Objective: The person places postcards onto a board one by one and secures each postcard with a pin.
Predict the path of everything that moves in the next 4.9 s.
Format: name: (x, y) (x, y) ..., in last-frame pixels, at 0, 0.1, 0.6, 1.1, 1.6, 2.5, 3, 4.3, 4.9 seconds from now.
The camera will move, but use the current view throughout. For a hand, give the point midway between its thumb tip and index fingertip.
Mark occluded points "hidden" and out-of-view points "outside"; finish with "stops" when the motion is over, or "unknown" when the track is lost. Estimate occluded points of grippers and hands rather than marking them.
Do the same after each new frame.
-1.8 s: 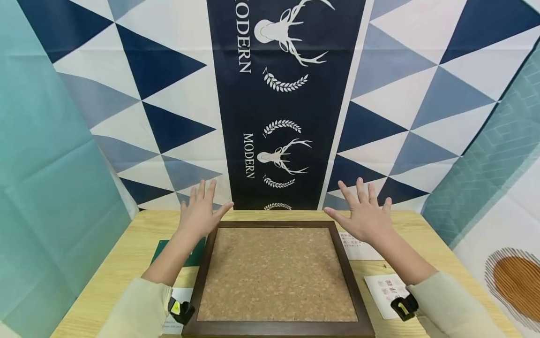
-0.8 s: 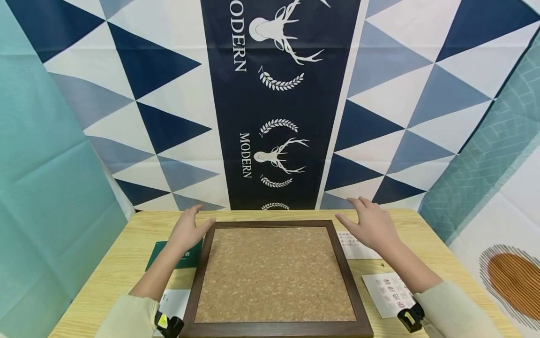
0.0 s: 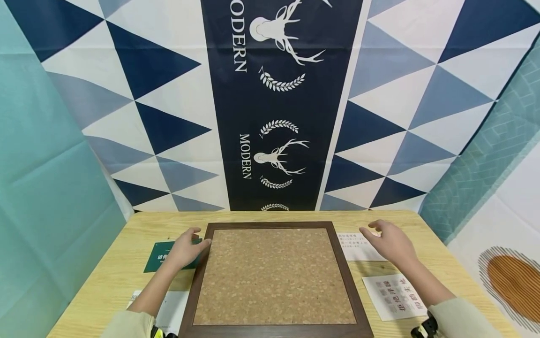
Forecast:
left hand: (213, 235) (214, 237) (215, 244) (214, 249) stops
right hand: (374, 228) (376, 231) (383, 240) (389, 244) (394, 249) (398, 252) (396, 259) (400, 256) (398, 262)

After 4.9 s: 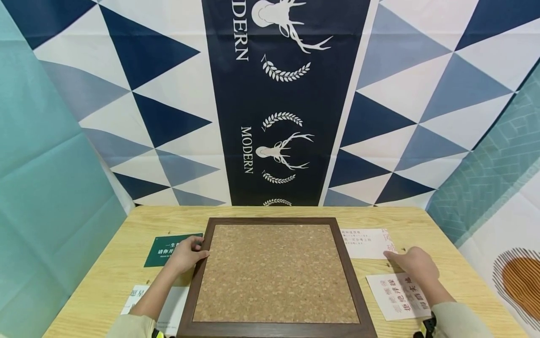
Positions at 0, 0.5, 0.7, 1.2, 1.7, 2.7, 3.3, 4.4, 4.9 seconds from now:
pale pink postcard with small text: (367, 243) (368, 241) (366, 241) (366, 241) (367, 241) (368, 235) (369, 233) (364, 221) (347, 223)
white postcard with large red characters: (400, 296) (406, 302) (409, 305) (408, 303) (408, 303) (412, 303) stops
right hand: (404, 261) (404, 258) (403, 255) (407, 259) (406, 259) (407, 243) (400, 240) (394, 227) (376, 228)

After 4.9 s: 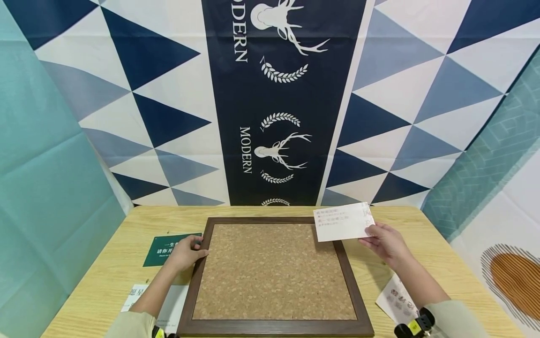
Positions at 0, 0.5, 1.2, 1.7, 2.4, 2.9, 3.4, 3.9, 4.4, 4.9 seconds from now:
pale pink postcard with small text: (344, 222) (321, 225) (300, 228) (286, 229) (269, 231) (256, 231) (250, 232) (246, 233) stops
right hand: (372, 227) (351, 229) (332, 232) (316, 234) (296, 236) (283, 237) (275, 239) (269, 238) (269, 241) (275, 240)

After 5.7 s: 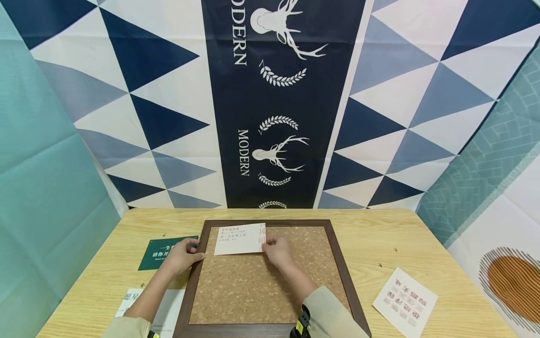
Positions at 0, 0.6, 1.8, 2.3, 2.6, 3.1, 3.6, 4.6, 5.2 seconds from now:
right hand: (273, 244) (273, 246) (274, 244) (280, 243) (288, 239) (315, 231) (336, 229) (358, 232) (379, 235)

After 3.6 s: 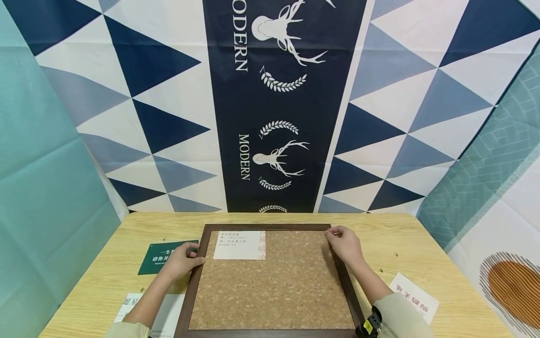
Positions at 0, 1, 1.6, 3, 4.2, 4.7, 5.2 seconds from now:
right hand: (336, 233) (358, 236) (379, 239) (412, 255) stops

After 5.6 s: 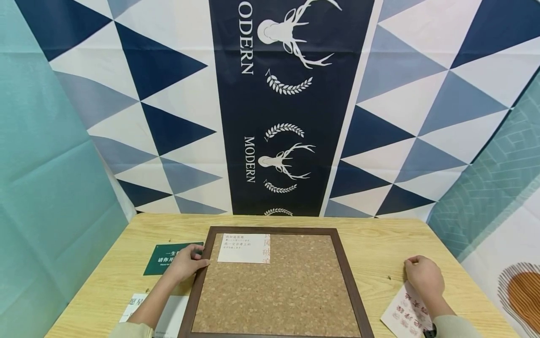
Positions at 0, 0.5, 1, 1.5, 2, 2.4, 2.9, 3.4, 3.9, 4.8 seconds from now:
small brass pushpin: (408, 262) (405, 261) (397, 254) (388, 249) (378, 246) (369, 244) (354, 243) (340, 242) (331, 242) (318, 245)
left hand: (214, 255) (214, 255) (214, 255) (218, 248) (227, 244) (239, 244) (247, 247) (250, 249) (253, 253) (253, 257)
right hand: (420, 264) (418, 262) (410, 256) (400, 251) (389, 247) (379, 245) (363, 244) (349, 244) (340, 244) (327, 247)

